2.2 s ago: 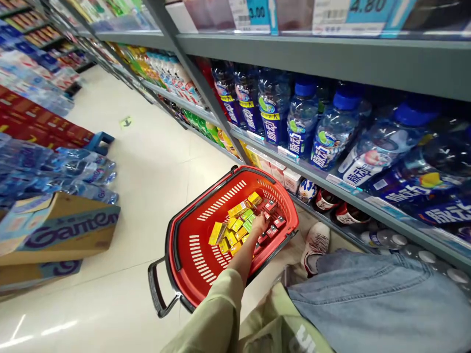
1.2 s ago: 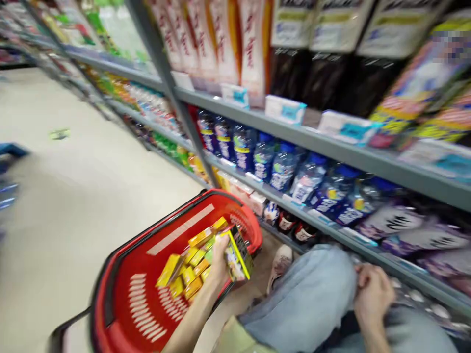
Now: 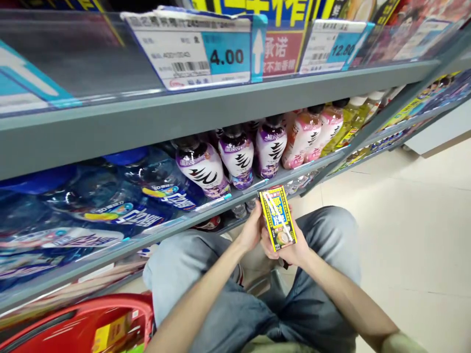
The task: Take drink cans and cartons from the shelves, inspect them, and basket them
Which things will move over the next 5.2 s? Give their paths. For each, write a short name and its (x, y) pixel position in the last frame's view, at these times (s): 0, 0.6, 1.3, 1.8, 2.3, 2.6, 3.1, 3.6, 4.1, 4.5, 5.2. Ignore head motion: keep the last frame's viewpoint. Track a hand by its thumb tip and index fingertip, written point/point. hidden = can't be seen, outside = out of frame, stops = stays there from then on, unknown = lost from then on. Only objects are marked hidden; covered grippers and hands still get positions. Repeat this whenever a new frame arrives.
small yellow and black coconut drink carton: (277, 218) (267, 212) (269, 221) (273, 227) (267, 227) (263, 221) (264, 221) (264, 223) (262, 223) (261, 224) (259, 227)
left hand: (261, 199)/(280, 197) (248, 197)/(271, 202) (275, 219)/(270, 199) (279, 230)/(274, 202) (276, 217)/(262, 199) (266, 205)/(257, 194) (246, 197)/(257, 196) (245, 197)/(257, 196) (243, 195)/(256, 196) (241, 196)/(256, 198) (241, 197)/(256, 201)
right hand: (286, 211)/(265, 236) (273, 209)/(253, 233) (270, 207)/(262, 226) (267, 215)/(259, 240) (269, 210)/(253, 230) (274, 205)/(253, 216) (271, 207)/(255, 220) (270, 207)/(252, 219) (269, 207)/(252, 220) (268, 208)/(253, 223) (262, 227)/(252, 229)

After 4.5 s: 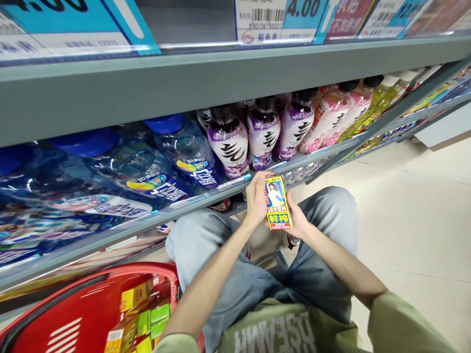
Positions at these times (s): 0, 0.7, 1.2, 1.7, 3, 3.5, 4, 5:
small yellow and black coconut drink carton: (277, 203) (277, 205) (278, 206) (278, 205) (279, 208) (277, 215) (278, 220) (253, 232)
left hand: (262, 174)/(274, 178) (261, 175)/(274, 181) (268, 177)/(278, 180) (286, 188)/(277, 176) (276, 182)/(282, 178) (288, 200)/(289, 179) (285, 205)/(292, 183) (264, 249)/(262, 227)
right hand: (283, 189)/(269, 202) (282, 205)/(268, 207) (277, 210)/(270, 206) (281, 202)/(273, 206) (283, 189)/(272, 204) (287, 198)/(263, 206) (287, 197)/(261, 208) unknown

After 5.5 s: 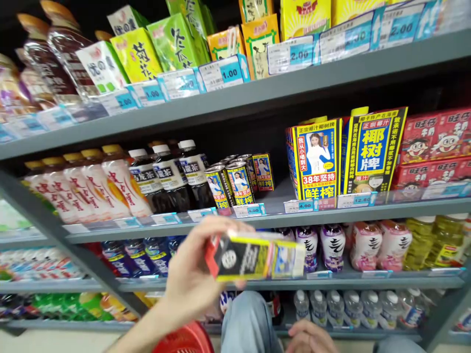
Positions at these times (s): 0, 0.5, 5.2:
small yellow and black coconut drink carton: (255, 257) (269, 171) hidden
left hand: (250, 286)/(235, 237) (270, 170)/(271, 151) outside

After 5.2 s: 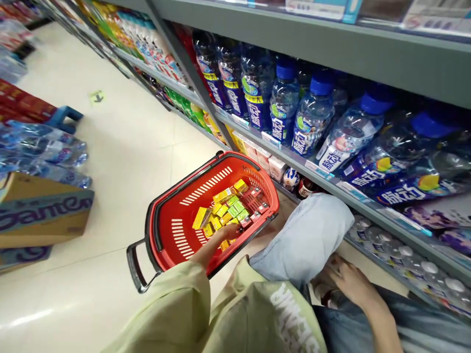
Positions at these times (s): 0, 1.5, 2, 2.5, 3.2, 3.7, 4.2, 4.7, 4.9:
small yellow and black coconut drink carton: hidden hidden hidden (298, 207) (417, 284) (393, 258) stops

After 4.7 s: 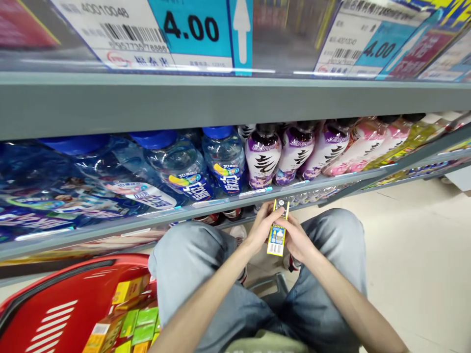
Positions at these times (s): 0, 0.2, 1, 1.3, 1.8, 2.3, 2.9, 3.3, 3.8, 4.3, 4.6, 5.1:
small yellow and black coconut drink carton: (278, 227) (277, 229) (287, 231) (289, 232) (290, 236) (290, 237) (289, 237) (290, 237) (289, 236) (286, 235) stops
left hand: (283, 209)/(281, 204) (279, 205)/(280, 207) (293, 221)/(289, 202) (296, 229)/(289, 199) (296, 236)/(291, 201) (297, 239)/(291, 202) (298, 240)/(292, 202) (298, 239)/(292, 201) (297, 238)/(291, 201) (291, 223)/(289, 199) (279, 213)/(285, 197) (275, 207)/(283, 196)
right hand: (274, 219)/(273, 211) (285, 208)/(273, 208) (293, 209)/(279, 211) (295, 208)/(278, 212) (295, 212)/(278, 214) (296, 211)/(281, 212) (296, 213)/(279, 212) (297, 213)/(279, 213) (297, 212)/(281, 213) (294, 211)/(278, 212) (293, 205)/(272, 214) (291, 212)/(272, 222)

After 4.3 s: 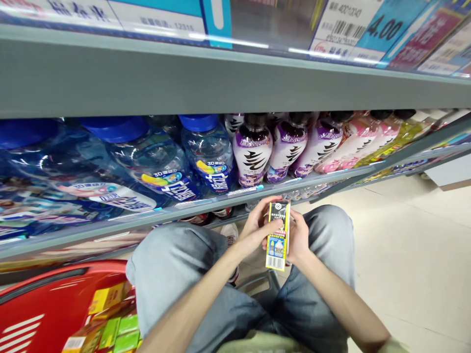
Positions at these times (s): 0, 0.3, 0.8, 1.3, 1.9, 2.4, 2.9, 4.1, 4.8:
small yellow and black coconut drink carton: (277, 235) (278, 236) (279, 232) (285, 233) (288, 235) (285, 232) (288, 231) (274, 234) (275, 237)
left hand: (283, 223)/(281, 198) (270, 213)/(276, 196) (266, 207)/(275, 195) (269, 207)/(277, 197) (271, 210)/(282, 199) (273, 207)/(279, 197) unknown
right hand: (286, 210)/(269, 212) (285, 204)/(264, 214) (283, 211)/(264, 223) (288, 208)/(273, 234) (291, 204)/(269, 227) (295, 204)/(268, 222) (294, 204)/(275, 212) (272, 212)/(270, 217) (272, 213)/(271, 219)

